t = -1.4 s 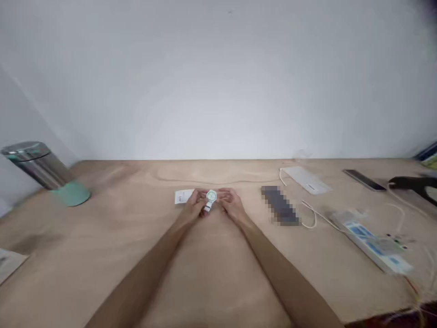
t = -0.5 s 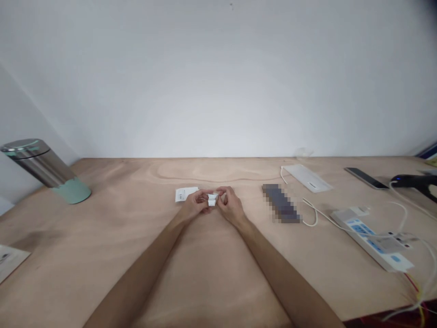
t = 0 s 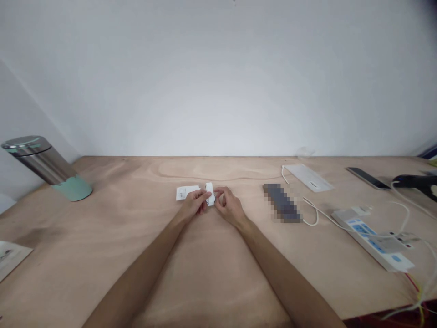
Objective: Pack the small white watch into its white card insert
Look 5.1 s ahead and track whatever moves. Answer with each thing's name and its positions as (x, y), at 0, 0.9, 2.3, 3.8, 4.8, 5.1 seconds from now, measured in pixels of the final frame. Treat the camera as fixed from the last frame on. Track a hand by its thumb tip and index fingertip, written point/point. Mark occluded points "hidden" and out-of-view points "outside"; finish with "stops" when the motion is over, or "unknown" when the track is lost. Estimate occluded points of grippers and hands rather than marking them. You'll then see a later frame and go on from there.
white card insert in clear sleeve: (187, 192) (187, 192) (187, 192) (211, 198) stops
left hand: (212, 192)/(208, 201) (215, 195)/(211, 194) (210, 189)/(211, 198) (213, 205)/(214, 191) (215, 205)/(211, 199) (215, 206)/(212, 200)
right hand: (218, 200)/(215, 191) (216, 194)/(216, 192) (218, 193)/(216, 189) (222, 189)/(226, 193) (218, 194)/(215, 197) (218, 197)/(218, 188)

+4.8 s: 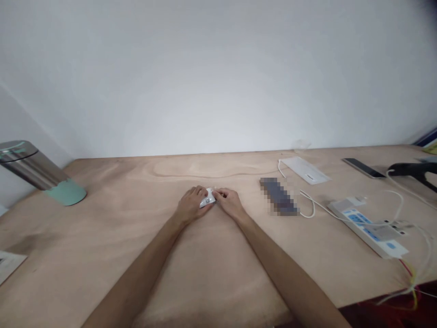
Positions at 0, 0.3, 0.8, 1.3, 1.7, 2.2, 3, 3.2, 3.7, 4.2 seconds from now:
left hand: (211, 202)/(208, 197) (212, 203)/(209, 198) (212, 203)/(209, 198) (209, 199)/(212, 197) (207, 203)/(210, 190) (206, 201)/(211, 191) (198, 185)/(195, 181) (195, 183)/(193, 182) (200, 190)/(199, 184) (195, 193)/(202, 189)
right hand: (214, 191)/(212, 195) (214, 194)/(214, 185) (225, 189)/(223, 184) (221, 191)/(217, 185) (221, 195)/(213, 189) (221, 200)/(208, 191) (218, 190)/(214, 188) (220, 189)/(218, 180) (221, 191)/(218, 190) (222, 195)/(217, 189)

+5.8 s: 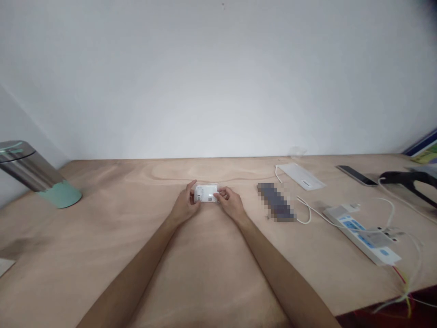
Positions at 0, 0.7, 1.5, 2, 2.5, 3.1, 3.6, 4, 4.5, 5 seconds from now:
left hand: (200, 201)/(197, 181) (201, 204)/(198, 185) (195, 199)/(197, 190) (196, 195)/(194, 200) (196, 196)/(196, 196) (196, 202)/(201, 189) (196, 205)/(201, 189) (195, 203)/(199, 190) (193, 196)/(195, 189) (193, 194)/(194, 193)

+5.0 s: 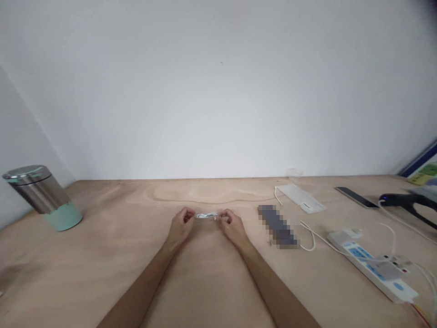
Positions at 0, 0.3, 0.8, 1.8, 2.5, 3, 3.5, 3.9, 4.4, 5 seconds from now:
left hand: (194, 217)/(195, 215) (193, 217)/(195, 215) (193, 215)/(195, 214) (194, 223)/(197, 209) (194, 223)/(199, 211) (197, 218)/(200, 216) (199, 218)/(199, 216) (199, 219)/(199, 216) (198, 219)/(199, 216) (205, 222)/(201, 215)
right hand: (218, 217)/(218, 217) (218, 217)/(217, 213) (219, 217)/(218, 214) (219, 217)/(219, 210) (220, 218)/(217, 212) (216, 218)/(216, 213) (230, 217)/(221, 209) (221, 218)/(218, 213) (219, 217)/(215, 215) (215, 226)/(211, 222)

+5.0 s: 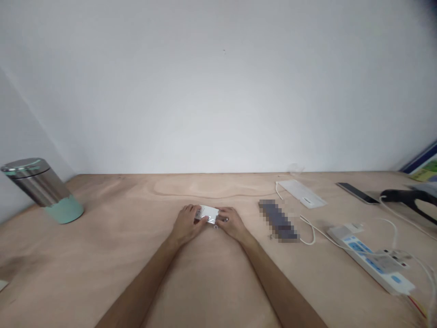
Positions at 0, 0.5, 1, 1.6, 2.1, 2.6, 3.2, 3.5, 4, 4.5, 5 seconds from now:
small white watch: hidden hidden hidden (220, 223) (217, 222) (223, 222) (228, 214) (230, 210) (222, 215) stops
white card insert in clear sleeve: (208, 215) (208, 215) (208, 216) (208, 216) (206, 215) (207, 216) (192, 209) (192, 207) stops
left hand: (206, 217)/(202, 209) (210, 221)/(208, 207) (209, 220)/(207, 209) (207, 222)/(207, 209) (207, 222)/(205, 209) (204, 221)/(203, 209) (189, 213)/(187, 204) (189, 212)/(186, 201) (211, 224)/(216, 211) (207, 222)/(218, 212) (210, 223)/(214, 205)
right hand: (216, 220)/(212, 216) (216, 220)/(212, 216) (216, 222)/(213, 215) (220, 228)/(218, 217) (219, 228)/(217, 219) (227, 227)/(224, 218) (236, 220)/(233, 213) (236, 216)/(236, 209) (224, 220)/(223, 211) (222, 218)/(220, 212) (221, 218)/(220, 213)

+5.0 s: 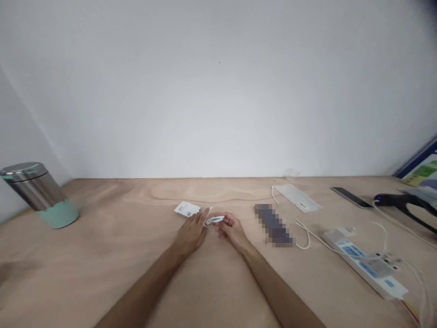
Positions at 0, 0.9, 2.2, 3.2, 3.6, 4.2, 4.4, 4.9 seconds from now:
left hand: (205, 227)/(210, 209) (213, 232)/(211, 221) (211, 227)/(210, 216) (208, 220)/(204, 217) stops

